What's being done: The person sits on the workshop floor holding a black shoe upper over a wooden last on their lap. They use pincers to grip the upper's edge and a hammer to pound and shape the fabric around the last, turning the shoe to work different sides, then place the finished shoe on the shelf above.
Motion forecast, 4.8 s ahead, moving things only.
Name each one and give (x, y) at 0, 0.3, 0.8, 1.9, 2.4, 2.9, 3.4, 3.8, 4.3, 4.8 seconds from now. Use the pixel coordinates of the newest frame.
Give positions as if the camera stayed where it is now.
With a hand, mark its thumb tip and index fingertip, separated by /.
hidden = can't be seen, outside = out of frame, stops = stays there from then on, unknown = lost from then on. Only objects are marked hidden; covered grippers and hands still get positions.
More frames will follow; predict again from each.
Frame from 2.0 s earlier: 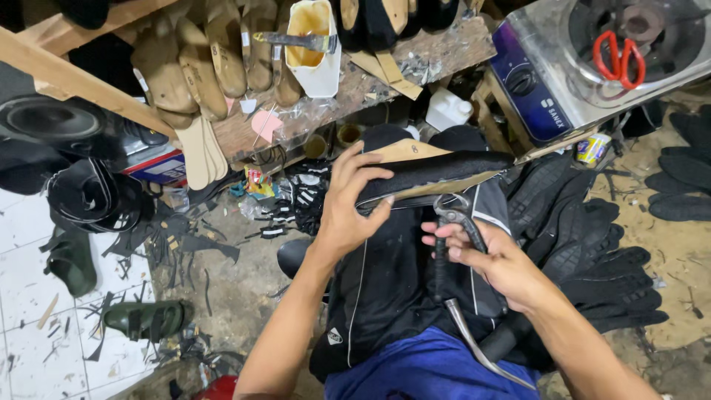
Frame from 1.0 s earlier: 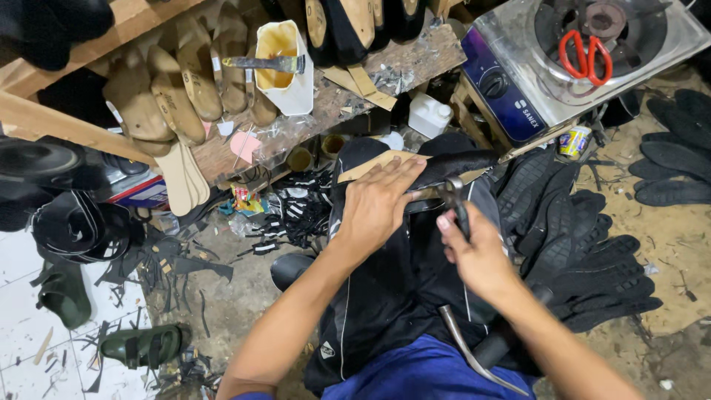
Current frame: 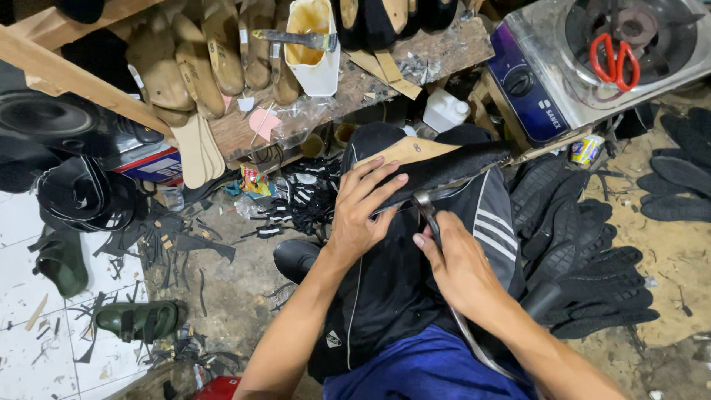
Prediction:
black shoe upper on wooden last: (431, 171) (440, 163) (447, 162) (463, 134) (479, 120) (491, 115) (497, 124) (484, 131) (461, 139) (460, 133)
metal pincers: (431, 220) (434, 219) (444, 223) (467, 181) (474, 174) (474, 177) (479, 202) (442, 302) stops
black-handled cobbler's hammer: (494, 342) (494, 342) (494, 342) (494, 342) (494, 342) (494, 342) (494, 342) (497, 349) (597, 290) (564, 170)
left hand: (395, 205)/(402, 177) (404, 202)/(412, 164) (426, 188)/(431, 150) (445, 159)/(457, 113) (466, 141)/(472, 102) (482, 130)/(484, 96) (491, 135)/(494, 105) (491, 141)/(486, 117) (458, 158)/(467, 112) (461, 150)/(464, 117)
right hand: (418, 238)/(433, 232) (425, 225)/(441, 224) (446, 243)/(451, 231) (494, 199)/(494, 176) (505, 183)/(505, 164) (512, 189)/(511, 169) (492, 214)/(487, 206) (544, 337)/(523, 297) (613, 297)/(609, 270) (544, 156)/(535, 163)

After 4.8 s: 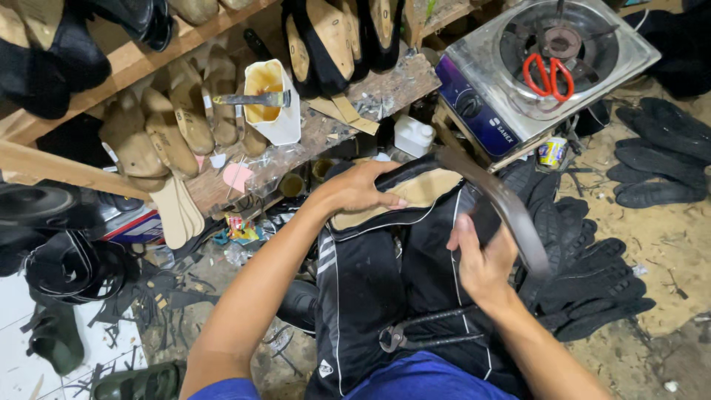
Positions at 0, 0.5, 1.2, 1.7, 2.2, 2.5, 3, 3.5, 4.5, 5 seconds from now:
black shoe upper on wooden last: (402, 191) (397, 191) (371, 193) (375, 205) (396, 191) (392, 199) (381, 204) (376, 198) (388, 202) (398, 192)
metal pincers: (425, 333) (425, 333) (425, 333) (425, 333) (415, 338) (405, 315) (418, 238) (399, 228) (424, 198) (433, 211)
black-handled cobbler's hammer: (494, 211) (447, 213) (386, 227) (405, 267) (464, 376) stops
left hand: (403, 208)/(405, 175) (394, 213)/(376, 182) (339, 216)/(328, 187) (346, 232)/(332, 200) (395, 218)/(403, 161) (385, 222)/(383, 181) (366, 222)/(361, 198) (359, 220)/(360, 197) (382, 218)/(377, 184) (402, 197)/(398, 167)
right hand: (463, 213)/(458, 218) (425, 222)/(431, 202) (372, 237)/(385, 235) (399, 281)/(403, 267) (420, 335)/(418, 318) (409, 324)/(412, 314) (405, 261)/(404, 251) (379, 241)/(393, 237) (427, 240)/(433, 225) (452, 250)/(444, 230)

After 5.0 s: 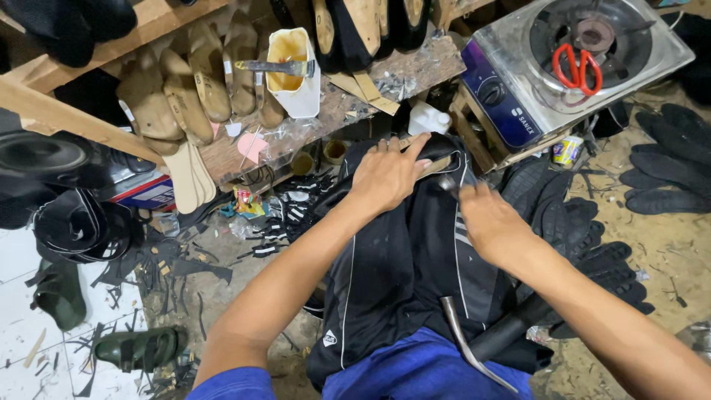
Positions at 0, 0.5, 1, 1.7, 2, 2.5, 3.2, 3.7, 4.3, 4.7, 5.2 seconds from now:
black shoe upper on wooden last: (422, 158) (423, 162) (401, 183) (389, 179) (387, 176) (392, 178) (403, 169) (406, 173) (413, 184) (426, 189) (419, 187)
metal pincers: (452, 187) (440, 190) (403, 241) (391, 233) (381, 229) (395, 223) (408, 213) (400, 235) (404, 320) stops
black-handled cobbler's hammer: (494, 339) (494, 339) (494, 339) (494, 339) (494, 339) (494, 339) (494, 339) (494, 339) (505, 359) (611, 274) (402, 240)
left hand: (426, 163)/(424, 131) (420, 192)/(429, 134) (371, 228)/(375, 184) (363, 227)/(369, 183) (360, 223)/(368, 181) (365, 211)/(367, 179) (387, 198)/(385, 162) (397, 187)/(394, 151) (386, 229)/(376, 180) (397, 224)/(392, 193) (389, 225)/(387, 196)
right hand: (474, 222)/(467, 201) (438, 203)/(448, 197) (393, 252)/(387, 250) (375, 246)/(381, 233) (396, 248)/(397, 236) (407, 245)/(410, 234) (424, 233)/(425, 223) (404, 268)/(414, 259) (537, 366)/(506, 334) (551, 309)/(546, 280) (413, 262)/(425, 243)

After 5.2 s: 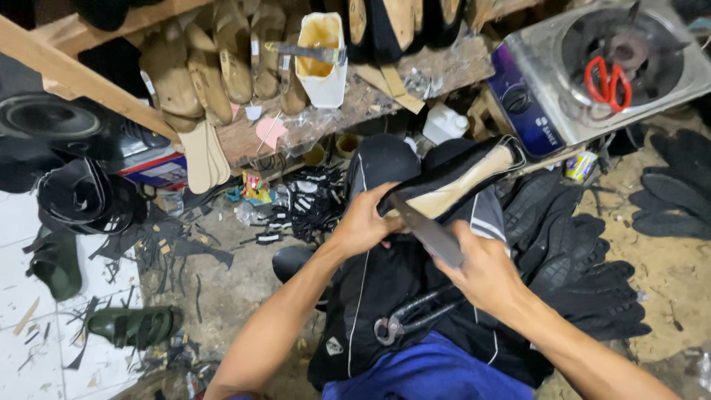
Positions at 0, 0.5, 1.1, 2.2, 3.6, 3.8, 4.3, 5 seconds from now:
black shoe upper on wooden last: (450, 186) (449, 190) (447, 187) (453, 189) (424, 212) (427, 233) (427, 224) (439, 221)
black-handled cobbler's hammer: (435, 239) (512, 233) (540, 205) (458, 269) (491, 342) stops
left hand: (416, 222)/(413, 193) (418, 224)/(411, 191) (417, 222)/(409, 189) (412, 225)/(409, 177) (375, 186)/(453, 197) (381, 205)/(444, 207) (419, 245)/(375, 195) (469, 187)/(423, 115)
right hand: (437, 262)/(451, 244) (488, 229)/(491, 214) (523, 205)/(539, 180) (458, 288)/(461, 276) (463, 321)/(487, 267) (443, 277)/(469, 254) (448, 252)/(463, 226) (433, 267)/(442, 202)

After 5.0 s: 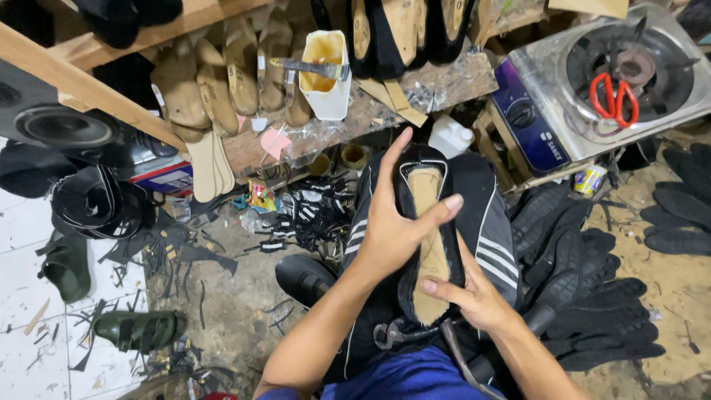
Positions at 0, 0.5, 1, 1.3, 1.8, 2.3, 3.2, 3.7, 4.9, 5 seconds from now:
black shoe upper on wooden last: (429, 239) (432, 239) (445, 241) (430, 236) (427, 245) (422, 251) (408, 216) (406, 212) (424, 261) (424, 259)
metal pincers: (404, 333) (404, 333) (404, 333) (404, 333) (404, 326) (476, 283) (480, 154) (453, 87) (453, 263) (452, 260)
left hand: (456, 206)/(411, 135) (464, 220)/(420, 154) (460, 213)/(440, 149) (446, 204)/(423, 144) (443, 225)/(426, 164) (409, 180)/(430, 205) (402, 195)/(407, 165) (409, 209)/(400, 158) (421, 184)/(439, 215) (420, 183)/(438, 213)
right hand: (423, 284)/(435, 219) (428, 286)/(442, 228) (431, 288)/(449, 231) (421, 295)/(438, 259) (412, 338)/(414, 322) (472, 319)/(455, 296) (469, 168)/(481, 170) (454, 107)/(460, 103) (443, 276)/(452, 269) (443, 270)/(455, 264)

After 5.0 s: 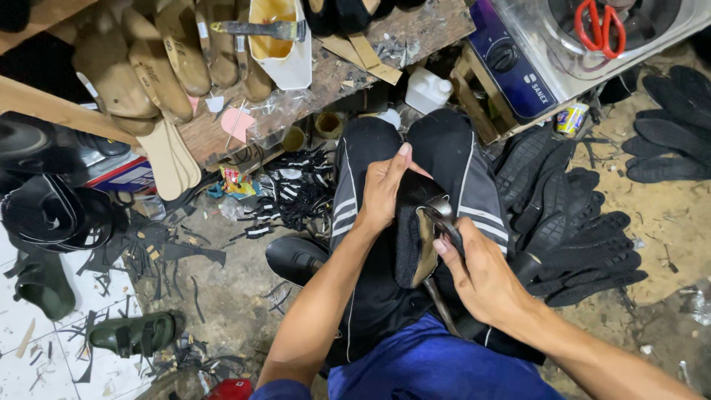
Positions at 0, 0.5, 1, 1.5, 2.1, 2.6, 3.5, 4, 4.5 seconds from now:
metal pincers: (448, 229) (450, 211) (451, 195) (443, 193) (466, 181) (487, 236) (474, 195) (474, 187) (458, 190)
left hand: (404, 148)/(426, 178) (406, 142)/(426, 172) (403, 137)/(423, 168) (398, 138)/(422, 160) (422, 196)/(410, 150) (421, 151)/(438, 176) (426, 143)/(435, 173) (422, 141)/(430, 168) (426, 138)/(429, 164)
right hand: (439, 241)/(452, 232) (449, 236)/(463, 226) (454, 208)/(453, 202) (443, 209)/(453, 209) (446, 191)/(454, 173) (484, 260)/(462, 244) (484, 223)/(485, 204) (497, 206)/(489, 189) (494, 206)/(491, 198)

